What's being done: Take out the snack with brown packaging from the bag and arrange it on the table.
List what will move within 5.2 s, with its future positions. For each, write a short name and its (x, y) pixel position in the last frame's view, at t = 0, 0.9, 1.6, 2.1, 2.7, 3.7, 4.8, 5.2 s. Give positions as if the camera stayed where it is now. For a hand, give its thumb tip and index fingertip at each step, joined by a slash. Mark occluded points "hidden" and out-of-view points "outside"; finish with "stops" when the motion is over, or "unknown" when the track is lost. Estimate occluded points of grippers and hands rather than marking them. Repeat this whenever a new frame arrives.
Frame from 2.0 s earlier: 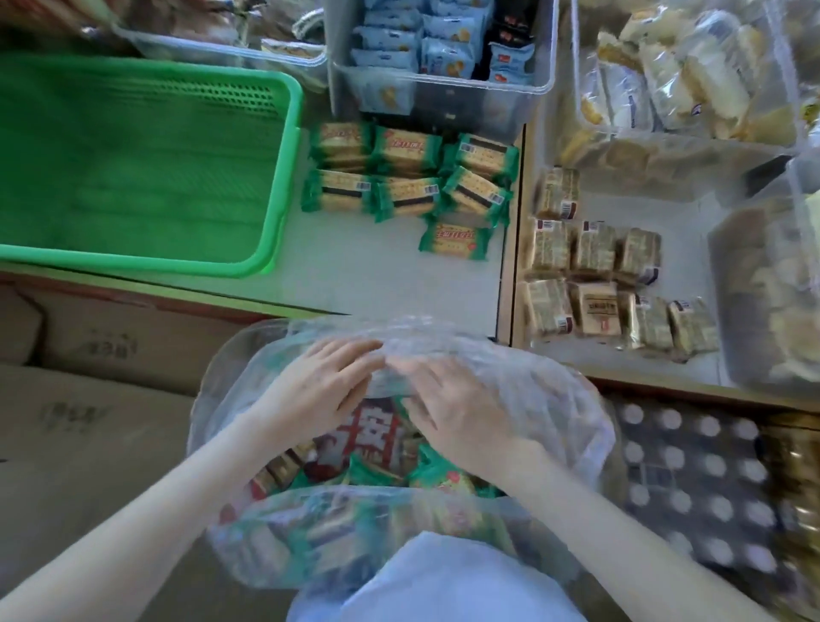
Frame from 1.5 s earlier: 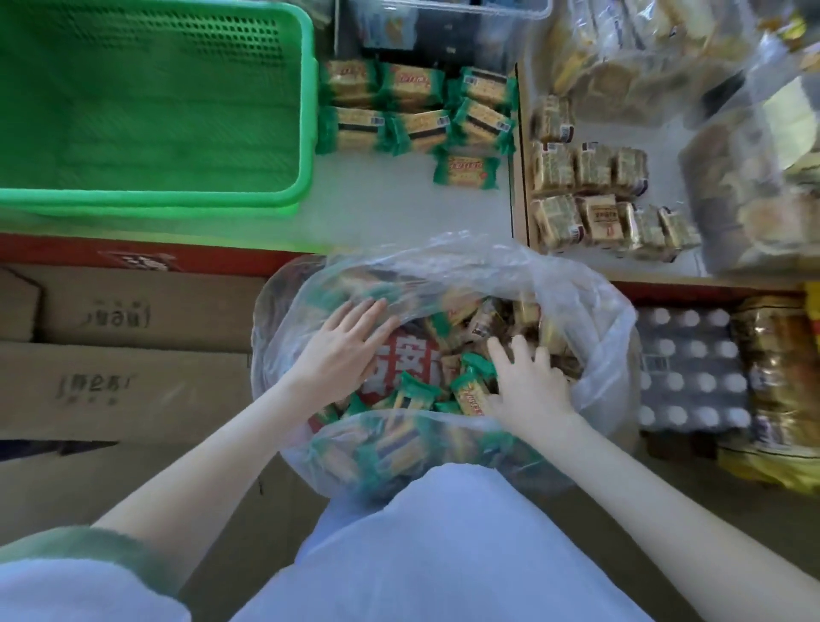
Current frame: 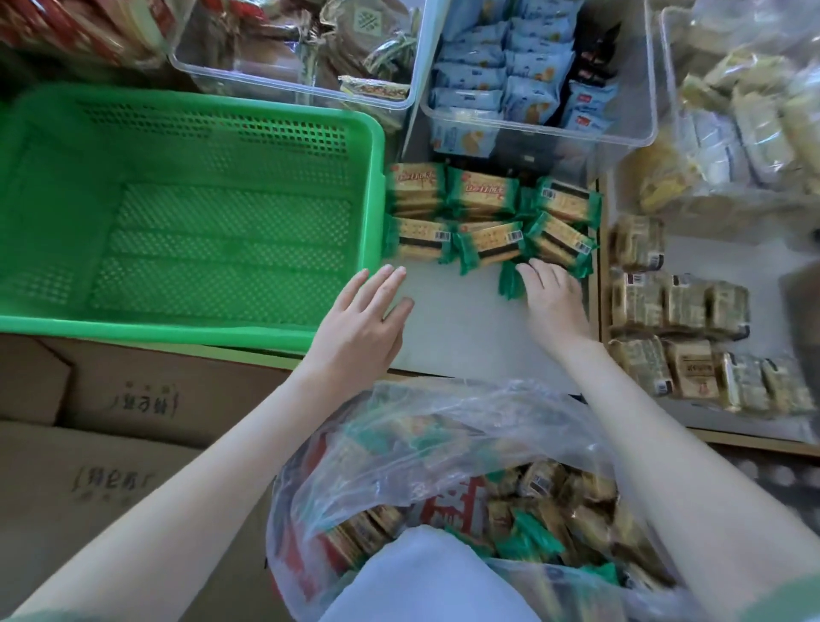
translucent plastic bag of snacks: (468, 500) (511, 568) (503, 534) (504, 521) (505, 508) (495, 512) (496, 506) (496, 506)
green-edged cracker packet: hidden hidden hidden hidden hidden hidden (566, 318) (540, 277)
left hand: (394, 322)/(398, 301) outside/(380, 596) (398, 615)/(402, 575) outside/(452, 584) (431, 586)/(440, 575) (432, 596)/(432, 539) (424, 329)/(422, 297) (420, 316)/(418, 293)
right hand: (546, 298)/(527, 262) outside/(455, 600) outside/(447, 598) (501, 575)/(476, 534) (468, 617)/(455, 605) (536, 566)/(510, 523) (565, 337)/(575, 297) (553, 295)/(542, 259)

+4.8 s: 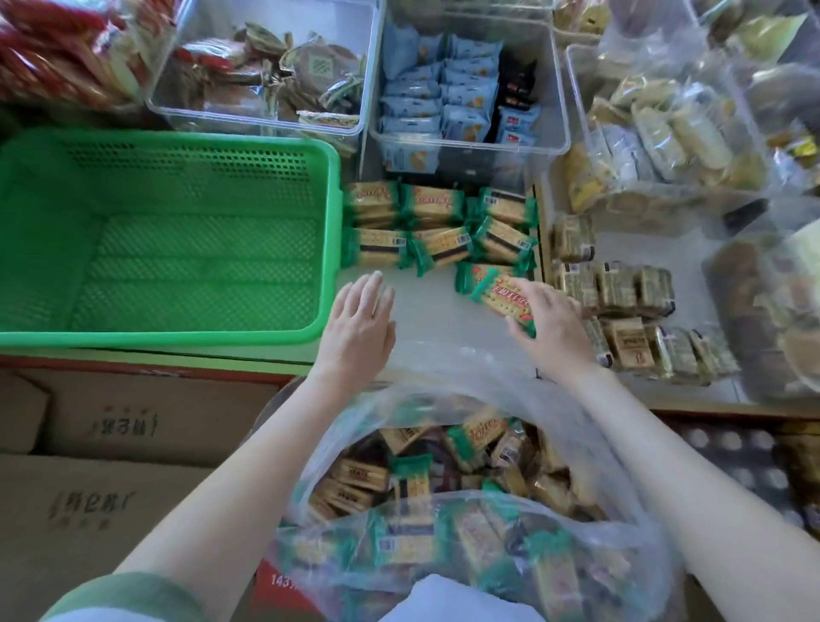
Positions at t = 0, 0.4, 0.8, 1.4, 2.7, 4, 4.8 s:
translucent plastic bag of snacks: (468, 494) (468, 494) (468, 494) (471, 496) (453, 481) stops
green-edged cracker packet: (510, 301) (489, 272) stops
green-edged cracker packet: hidden hidden hidden (421, 500) (421, 279) stops
green-edged cracker packet: (443, 247) (443, 247) (443, 247) (443, 247) (438, 225) stops
brown snack packet: hidden hidden hidden hidden hidden (395, 406) (657, 299)
left hand: (385, 321)/(382, 292) (381, 310)/(378, 290) (387, 434)/(399, 396) (323, 460)/(346, 408) (321, 309)/(331, 276) (319, 406)/(335, 369) (479, 331)/(489, 309)
right hand: (510, 317)/(515, 282) (502, 286)/(488, 256) (434, 461)/(405, 446) (461, 496)/(414, 472) (439, 272)/(427, 235) (404, 435)/(392, 396) (663, 307)/(673, 302)

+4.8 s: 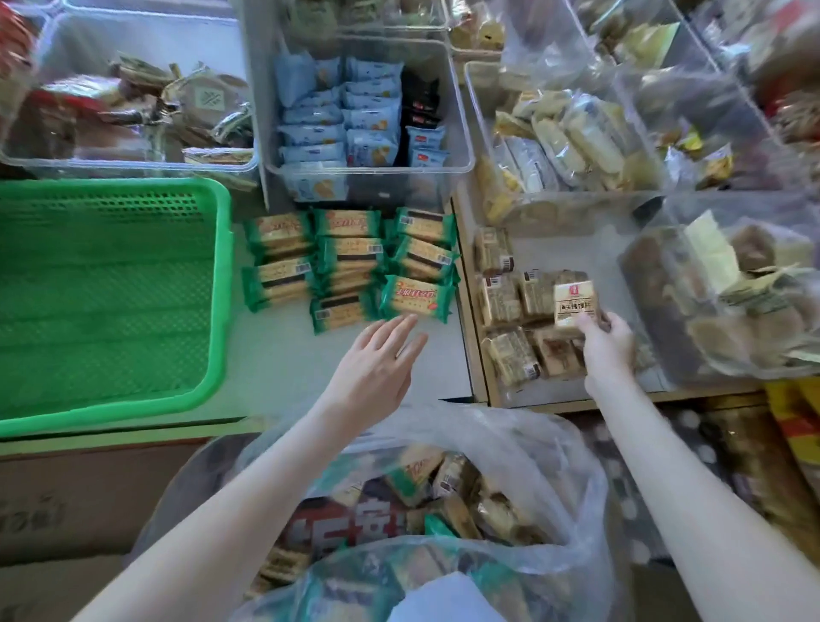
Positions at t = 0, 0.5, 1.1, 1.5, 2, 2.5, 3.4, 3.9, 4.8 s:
translucent plastic bag of snacks: (391, 519) (391, 519) (391, 519) (424, 528) (404, 539) (404, 539) (404, 539) (421, 537) (372, 530)
brown snack packet: (575, 304) (583, 289) stops
brown snack packet: hidden hidden hidden (269, 549) (479, 383) (643, 335) (611, 348) stops
green-edged cracker packet: hidden hidden hidden hidden hidden hidden hidden (411, 485) (384, 334)
left hand: (402, 363)/(411, 338) (427, 358)/(428, 345) (259, 525)/(275, 472) (220, 561)/(237, 512) (384, 412)/(390, 382) (533, 382)/(534, 359) (416, 450)/(410, 418) (277, 519)/(314, 459) (269, 362)/(270, 332)
right hand: (579, 314)/(589, 306) (600, 296)/(613, 286) (322, 563)/(301, 532) (289, 550)/(274, 525) (484, 394)/(482, 360) (657, 333)/(649, 320) (486, 454)/(473, 414) (440, 489)/(414, 458) (363, 327)/(365, 294)

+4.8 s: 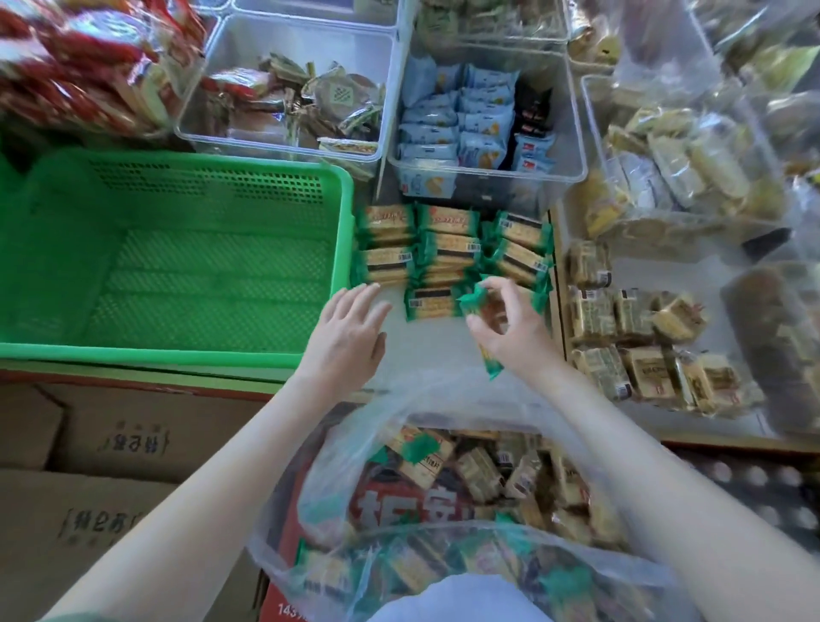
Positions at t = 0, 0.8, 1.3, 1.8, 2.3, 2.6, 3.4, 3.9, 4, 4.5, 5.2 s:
translucent plastic bag of snacks: (468, 507) (468, 507) (496, 535) (448, 509) (448, 509) (448, 509) (489, 521) (475, 525) stops
green-edged cracker packet: (487, 327) (441, 305) stops
green-edged cracker packet: (410, 451) (410, 451) (387, 447) (440, 357) (370, 316) (376, 310) stops
brown snack packet: hidden hidden hidden (430, 481) (430, 481) (430, 481) (426, 476) (610, 407) (672, 402) (779, 369) (743, 364)
left hand: (371, 338)/(375, 311) (376, 458)/(391, 425) (358, 464)/(382, 416) (346, 345)/(346, 315) (343, 325)/(328, 291) (348, 348)/(353, 318) (325, 510)/(358, 460) (494, 446)/(514, 414) (533, 443)/(554, 408) (641, 411)/(657, 384) (612, 407)/(588, 387)
right hand: (468, 317)/(474, 286) (414, 428)/(417, 409) (386, 458)/(400, 426) (444, 383)/(414, 333) (386, 320)/(367, 292) (386, 322)/(382, 287) (441, 475)/(431, 476) (595, 422)/(614, 376) (658, 404)/(685, 373) (764, 373)/(792, 352) (740, 380)/(775, 344)

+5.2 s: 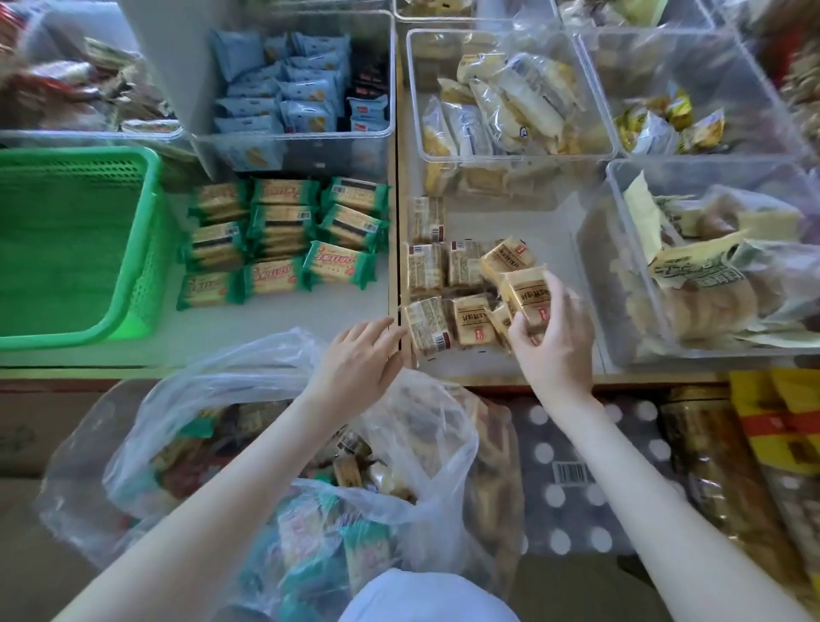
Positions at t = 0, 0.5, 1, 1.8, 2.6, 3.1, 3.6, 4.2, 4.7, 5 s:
translucent plastic bag of snacks: (282, 481) (282, 481) (287, 481) (214, 496) (297, 466) (310, 469) (285, 481) stops
brown snack packet: (529, 298) (474, 322) stops
green-edged cracker packet: hidden hidden (185, 428) (199, 312) (275, 321) stops
brown snack packet: hidden hidden hidden hidden hidden (180, 449) (300, 381) (580, 313) (569, 313) (569, 313)
left hand: (400, 354)/(395, 339) (214, 425)/(220, 403) (133, 407)/(165, 366) (111, 335)/(112, 298) (148, 465)/(167, 428) (144, 481)/(154, 421) (230, 392)/(245, 383) (425, 369)/(438, 336) (444, 352)/(441, 333) (287, 407)/(290, 376)
right hand: (521, 314)/(547, 273) (349, 357)/(349, 312) (224, 452)/(173, 412) (154, 323)/(180, 266) (183, 419)/(141, 397) (201, 455)/(179, 435) (310, 412)/(285, 359) (568, 322)/(594, 290) (541, 318)/(567, 272) (340, 417)/(317, 368)

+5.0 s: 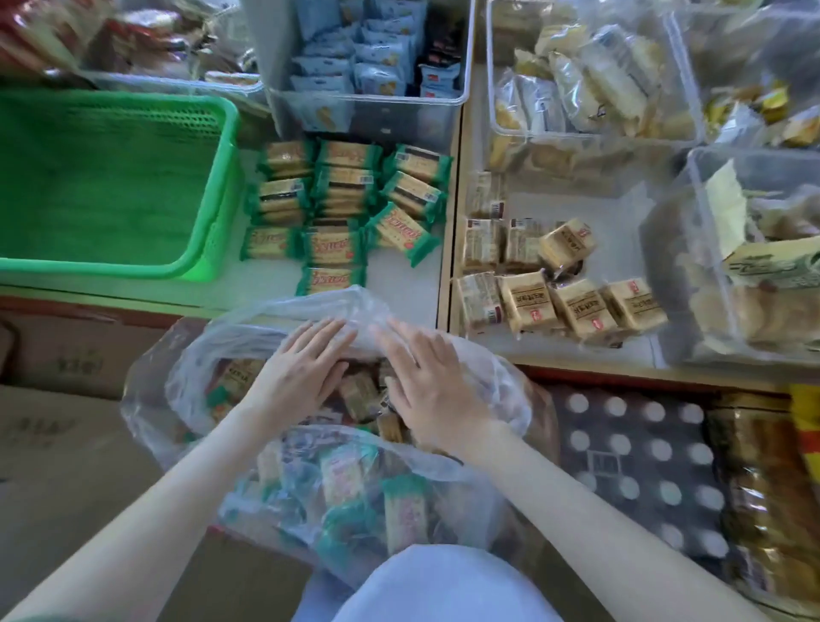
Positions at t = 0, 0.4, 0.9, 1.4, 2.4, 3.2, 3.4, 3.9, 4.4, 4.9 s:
translucent plastic bag of snacks: (340, 430) (379, 428) (375, 424) (324, 435) (324, 435) (376, 429) (386, 428) (366, 435) stops
brown snack packet: (240, 377) (240, 377) (239, 372) (367, 324) (484, 287) stops
green-edged cracker packet: (223, 404) (223, 404) (223, 404) (223, 404) (223, 404) (229, 400) (240, 393) (302, 274) (338, 271) (331, 269)
left hand: (341, 359)/(345, 331) (193, 418)/(204, 366) (191, 380)/(213, 342) (293, 323)/(312, 301) (353, 338)/(356, 313) (164, 397)/(189, 357) (146, 428)/(179, 383) (197, 316)/(217, 294) (215, 304)/(221, 261) (225, 391)/(234, 355)
right hand: (396, 372)/(380, 322) (298, 422)/(260, 395) (253, 375)/(229, 351) (352, 346)/(368, 293) (415, 312)/(414, 260) (259, 419)/(213, 411) (270, 419)/(240, 411) (301, 302)/(321, 261) (341, 287)/(351, 248) (328, 405)/(292, 381)

